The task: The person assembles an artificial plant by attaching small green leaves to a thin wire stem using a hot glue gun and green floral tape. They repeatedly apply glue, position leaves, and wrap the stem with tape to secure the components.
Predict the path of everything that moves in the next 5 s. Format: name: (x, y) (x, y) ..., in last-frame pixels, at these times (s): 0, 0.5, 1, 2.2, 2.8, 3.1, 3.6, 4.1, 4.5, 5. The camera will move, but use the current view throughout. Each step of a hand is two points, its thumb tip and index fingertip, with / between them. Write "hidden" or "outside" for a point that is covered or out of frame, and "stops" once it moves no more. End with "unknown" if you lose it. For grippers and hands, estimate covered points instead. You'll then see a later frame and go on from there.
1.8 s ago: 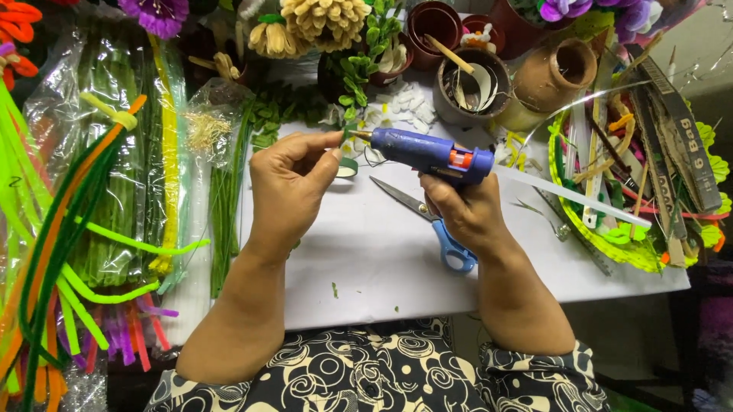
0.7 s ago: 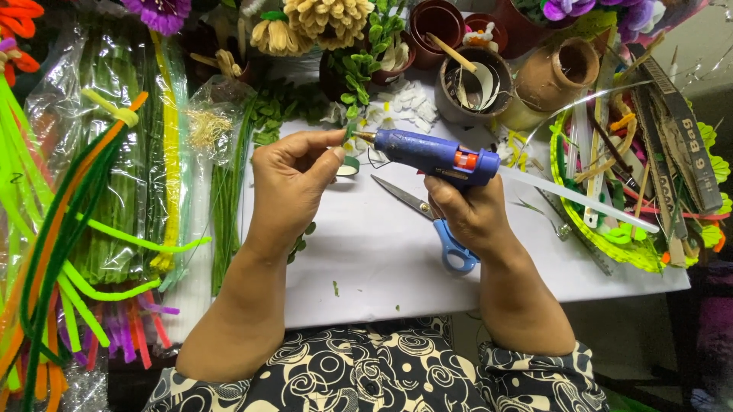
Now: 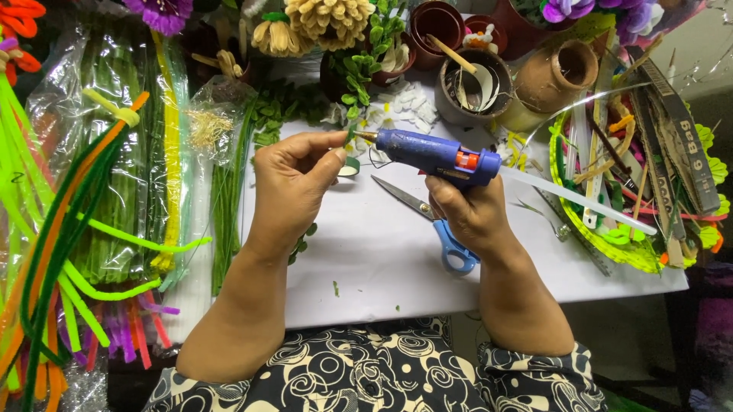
blue hot glue gun: (441, 156) (483, 124) (624, 89) hidden (607, 100) stops
wire stem with green leaves: (320, 197) (322, 205) (318, 206) (300, 204) (315, 203) (317, 201) (318, 199) (335, 144) (343, 210) (342, 203)
left hand: (345, 154)/(348, 133) (349, 162)/(354, 144) (338, 160)/(345, 144) (308, 144)/(312, 122) (332, 155)/(336, 132) (334, 155)/(336, 137) (340, 155)/(334, 146) (333, 145)/(333, 140) (352, 169)/(356, 162) (361, 173)/(353, 163)
right hand: (430, 181)/(426, 193) (471, 135)/(482, 143) (603, 102)/(608, 103) (614, 191)/(597, 199) (342, 125)/(330, 123) (342, 128)/(331, 129) (339, 133)/(334, 135) (336, 126)/(332, 128) (347, 136)/(342, 143) (348, 142)/(346, 151)

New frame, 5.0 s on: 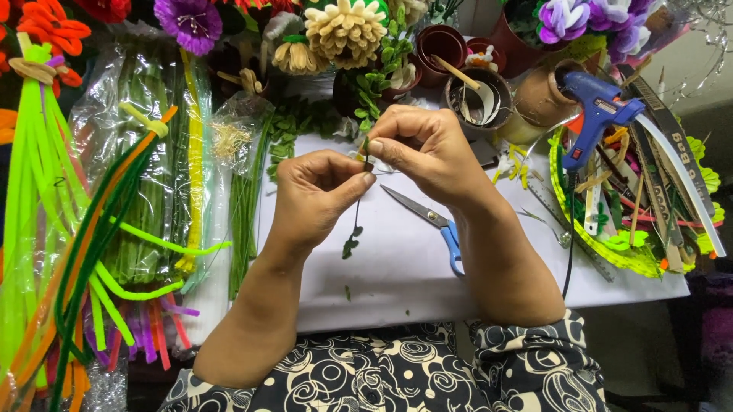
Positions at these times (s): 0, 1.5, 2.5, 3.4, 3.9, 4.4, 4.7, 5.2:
wire stem with green leaves: (359, 204) (357, 213) (356, 207) (364, 180) (442, 86) (351, 76) (378, 93) (408, 90)
left hand: (375, 176)/(367, 167) (372, 184)/(366, 174) (371, 175)/(363, 164) (323, 135)/(324, 134) (367, 153)/(362, 133) (354, 144)/(352, 138) (372, 154)/(370, 151) (390, 164)/(379, 143)
right hand: (366, 146)/(364, 154) (369, 148)/(365, 153) (366, 132)/(353, 140) (344, 171)/(338, 161) (397, 105)/(400, 102) (499, 59)/(516, 47) (384, 102)/(387, 83) (389, 108)/(392, 98)

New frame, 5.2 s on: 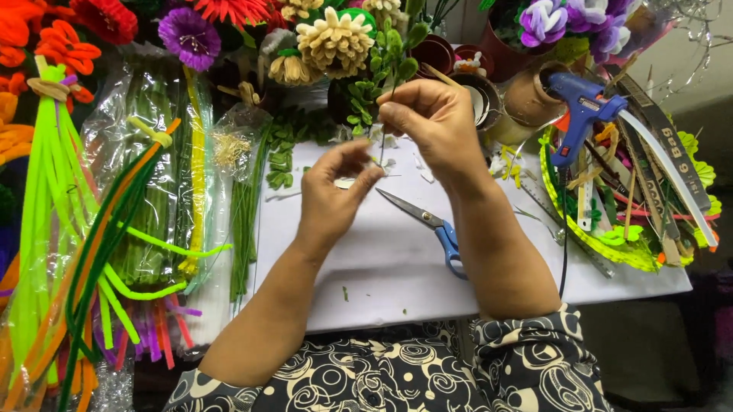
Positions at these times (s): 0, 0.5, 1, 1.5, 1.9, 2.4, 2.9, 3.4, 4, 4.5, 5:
wire stem with green leaves: (391, 94) (326, 154) (343, 159) (334, 151) (343, 152) (345, 151) (364, 155) (366, 155) (351, 149) (344, 149) (355, 143)
left hand: (378, 165)/(367, 145) (334, 146)/(329, 143) (350, 154)/(344, 146) (336, 145)/(337, 146) (345, 150)/(343, 153) (345, 151)/(344, 154) (367, 163)/(363, 166) (365, 160)/(361, 163) (352, 156)/(350, 158) (347, 152)/(345, 157) (355, 154)/(351, 151)
right hand: (374, 112)/(377, 103) (336, 172)/(330, 160) (348, 140)/(349, 137) (339, 133)/(337, 137) (357, 117)/(354, 106) (357, 113)/(356, 110) (367, 110)/(364, 115) (365, 111)/(362, 131) (348, 129)/(353, 135) (341, 141)/(348, 144) (350, 136)/(350, 144)

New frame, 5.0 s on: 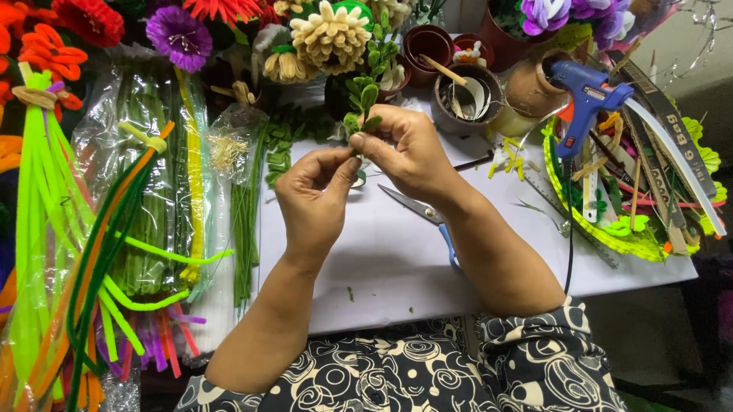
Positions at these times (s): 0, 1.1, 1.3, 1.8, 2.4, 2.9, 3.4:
wire stem with green leaves: (359, 143) (349, 136) (347, 136) (342, 160) (314, 146) (497, 41) (425, 67)
left hand: (360, 155)/(355, 152) (345, 153)/(347, 151) (346, 152)/(348, 149) (342, 142)/(339, 133) (309, 137)/(305, 130) (357, 157)/(325, 117) (305, 147)/(266, 119)
right hand: (354, 136)/(354, 145) (340, 131)/(350, 135) (343, 134)/(350, 132) (343, 156)/(339, 147) (346, 158)/(341, 139) (458, 47)/(467, 43) (405, 66)/(410, 60)

